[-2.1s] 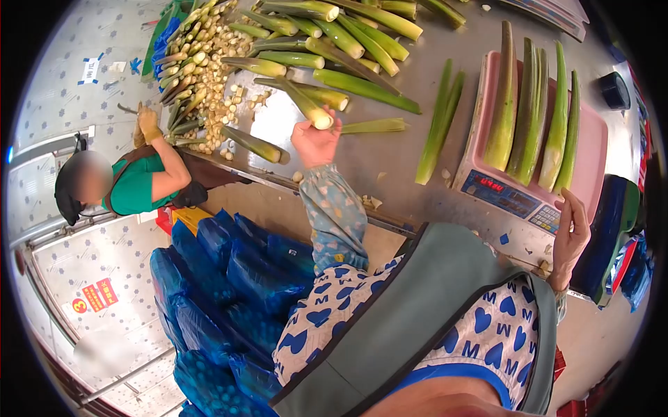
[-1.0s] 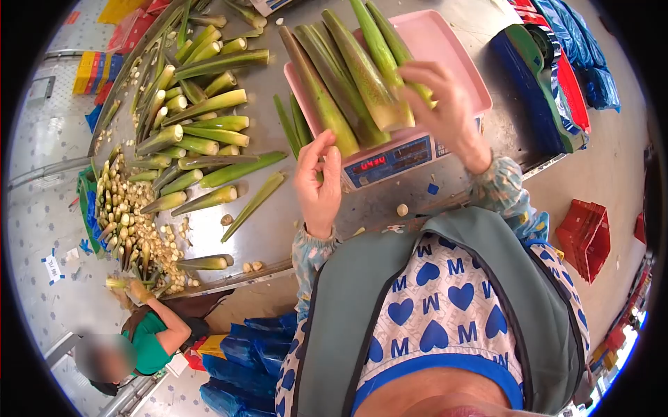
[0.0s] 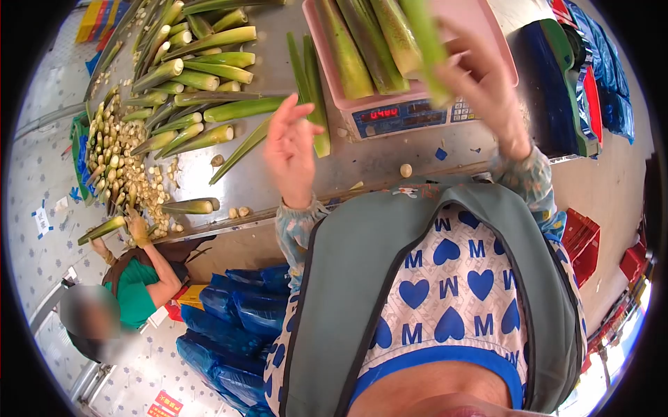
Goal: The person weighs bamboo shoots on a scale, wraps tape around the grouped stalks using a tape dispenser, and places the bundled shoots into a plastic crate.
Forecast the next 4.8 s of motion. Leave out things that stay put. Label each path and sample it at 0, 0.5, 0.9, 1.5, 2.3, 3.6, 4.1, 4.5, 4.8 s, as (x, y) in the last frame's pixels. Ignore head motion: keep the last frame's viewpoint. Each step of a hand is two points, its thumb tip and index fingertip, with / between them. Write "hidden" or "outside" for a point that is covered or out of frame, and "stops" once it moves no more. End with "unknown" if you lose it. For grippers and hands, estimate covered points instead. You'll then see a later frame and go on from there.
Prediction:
bundle of bamboo shoots: (367, 47) (367, 47) (372, 31) (399, 32) (556, 99) (565, 120) (593, 93) (571, 91) (563, 75)
slender green bamboo shoot: (426, 47) (254, 129) stops
left hand: (300, 118)/(295, 98) (316, 70)/(289, 58) outside/(355, 4) (374, 31)/(374, 17) (543, 137)/(543, 92) (581, 127)/(574, 112) (587, 86)/(578, 77) (549, 81)/(536, 71) (553, 72)/(535, 72)
right hand: (436, 70)/(432, 30) (432, 18)/(435, 18) (364, 12)/(388, 17) (447, 67)/(431, 20) (563, 156)/(579, 107) (590, 141)/(588, 132) (593, 147)/(595, 143) (601, 111)/(603, 108) (586, 75)/(585, 72)

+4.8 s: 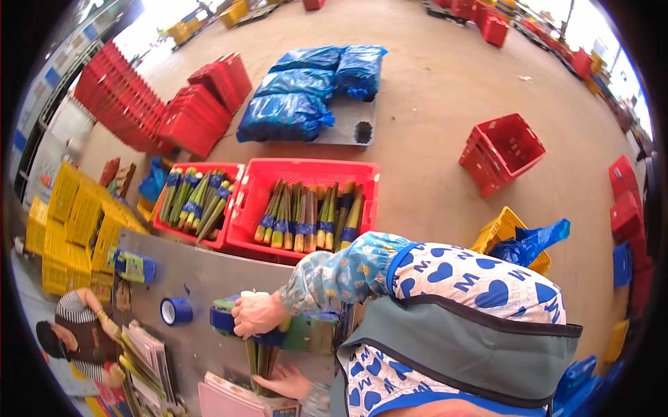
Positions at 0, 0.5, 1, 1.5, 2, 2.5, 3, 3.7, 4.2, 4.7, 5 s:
bundle of bamboo shoots: (261, 344) (268, 336) (286, 337) (290, 348) (284, 344) (270, 345) (278, 345) (283, 345) (280, 345) (269, 338) (270, 344)
left hand: (254, 376)/(262, 368) (287, 343)/(246, 339) (309, 339)/(272, 333) (310, 335)/(268, 335) (307, 331)/(273, 332) (292, 328)/(263, 330) (290, 322)/(245, 332) (299, 320)/(250, 325) (302, 323)/(262, 321) (290, 329)/(252, 325) (293, 330)/(263, 319)
right hand: (248, 342)/(248, 332) (250, 341)/(250, 332) (263, 328)/(261, 317) (264, 330)/(267, 321) (247, 321)/(251, 312) (262, 330)/(269, 323) (255, 323)/(256, 317) (251, 306)/(261, 298) (268, 324)/(270, 316) (257, 307)/(263, 302) (254, 320)/(253, 318)

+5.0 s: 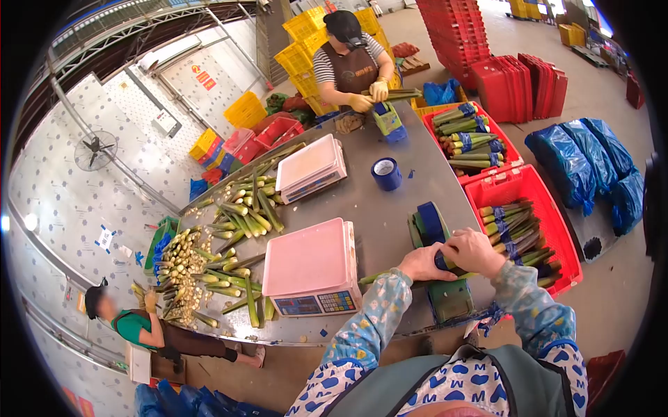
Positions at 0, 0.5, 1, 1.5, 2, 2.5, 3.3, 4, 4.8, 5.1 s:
bundle of bamboo shoots: (430, 265) (425, 273) (433, 271) (426, 265) (435, 264) (445, 262) (430, 268) (449, 345) (460, 337) (477, 334)
left hand: (454, 278)/(444, 249) (455, 281)/(439, 241) (453, 280)/(441, 244) (456, 268)/(445, 239) (456, 264)/(441, 239) (455, 274)/(441, 240) (421, 284)/(419, 256) (444, 363)/(441, 341) (433, 344)/(442, 324) (462, 348)/(465, 322)
right hand: (451, 242)/(450, 240) (448, 236)/(454, 239) (446, 240)/(451, 237) (449, 235)/(452, 235) (440, 239)/(449, 239) (444, 229)/(454, 230) (453, 233)/(456, 240) (489, 314)/(480, 306) (491, 350)/(493, 290) (503, 345)/(495, 332)

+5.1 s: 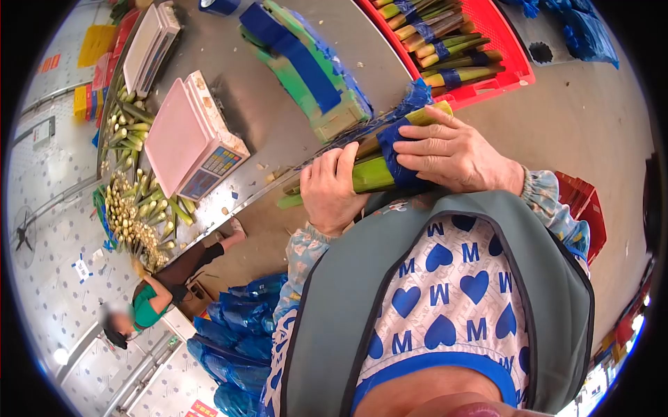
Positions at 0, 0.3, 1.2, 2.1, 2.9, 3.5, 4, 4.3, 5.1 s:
bundle of bamboo shoots: (378, 158) (395, 147) (467, 61) hidden hidden hidden hidden hidden hidden
bundle of bamboo shoots: hidden hidden hidden hidden (160, 215) (160, 215) (160, 215) (158, 218) (154, 231)
slender green bamboo shoot: (179, 212) (179, 212) (179, 212) (179, 212) (179, 212) (169, 211) (161, 214) (144, 220) (144, 231)
left hand: (368, 176)/(354, 143) (385, 165)/(376, 128) (472, 125)/(480, 59) (365, 218)/(350, 192) (258, 264)/(258, 255) (185, 247)/(180, 243) (170, 230)/(174, 237) (170, 225)/(170, 233) (153, 238)/(149, 227)
right hand: (423, 175)/(401, 159) (445, 173)/(431, 149) (485, 82)/(477, 41) outside (183, 374)/(181, 374) (184, 231)/(173, 212) (175, 223)/(159, 210) (158, 214)/(147, 211) (164, 241)/(157, 224)

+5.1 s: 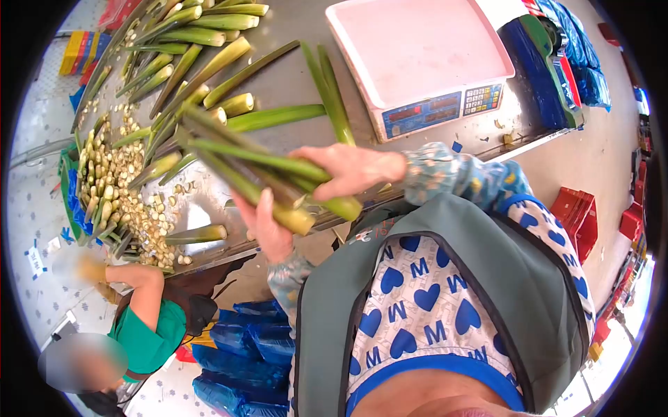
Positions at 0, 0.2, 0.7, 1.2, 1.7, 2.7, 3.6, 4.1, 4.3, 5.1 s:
bundle of bamboo shoots: (266, 175) (353, 72) (428, 28) (432, 35) (432, 35) (432, 35) (397, 24) (350, 24) (359, 76) (372, 163)
slender green bamboo shoot: (261, 161) (366, 40) (467, 10) (479, 30) (479, 30) (479, 30) hidden hidden hidden hidden
thick green bamboo shoot: (329, 94) (329, 94) (329, 94) (329, 94) (332, 59) (402, 36) hidden hidden hidden hidden
left hand: (261, 191)/(237, 169) (358, 92)/(309, 58) (400, 48)/(370, 28) (342, 127)/(319, 122) (377, 97)/(358, 85) (350, 133)/(336, 127) (372, 4)/(359, 18) (367, 85)/(336, 48) (370, 146)/(332, 97) (411, 153)/(345, 136)
right hand: (316, 196)/(287, 157) (401, 101)/(376, 59) (450, 27)/(453, 3) (476, 57)/(467, 42) (466, 95)/(455, 87) (478, 88)/(468, 80) (401, 12)/(399, 20) (375, 107)/(369, 32) (364, 161)/(366, 78) (373, 174)/(367, 125)

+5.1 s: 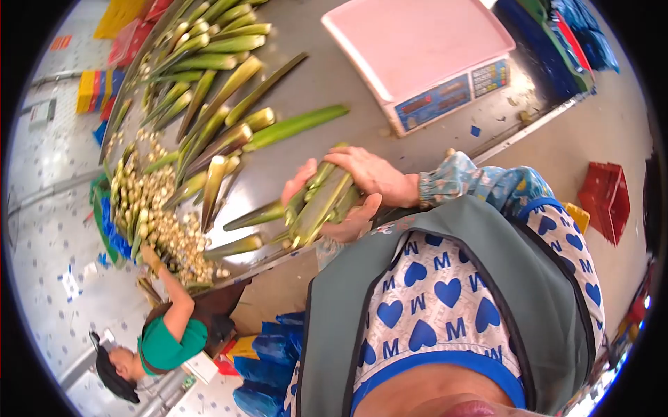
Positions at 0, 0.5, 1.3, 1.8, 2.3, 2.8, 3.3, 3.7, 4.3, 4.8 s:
bundle of bamboo shoots: (322, 198) (319, 189) (574, 17) (563, 36) (560, 38) (561, 52) (557, 46) (564, 38) (565, 47) (570, 47)
left hand: (358, 185)/(286, 182) (274, 192)/(248, 192) outside (522, 29)/(516, 29) (568, 55)/(557, 25) (579, 68)/(562, 32) (580, 64)/(562, 31) (573, 54)/(553, 23) (579, 61)/(551, 30) (573, 62)/(561, 28)
right hand: (348, 198)/(327, 157) (382, 195)/(363, 165) (585, 96)/(586, 89) (568, 27)/(570, 23) (555, 14)/(554, 11) (547, 23)/(543, 20) (536, 21)/(537, 22) (550, 14)/(547, 14) (557, 25)/(547, 25) (560, 20)/(551, 17)

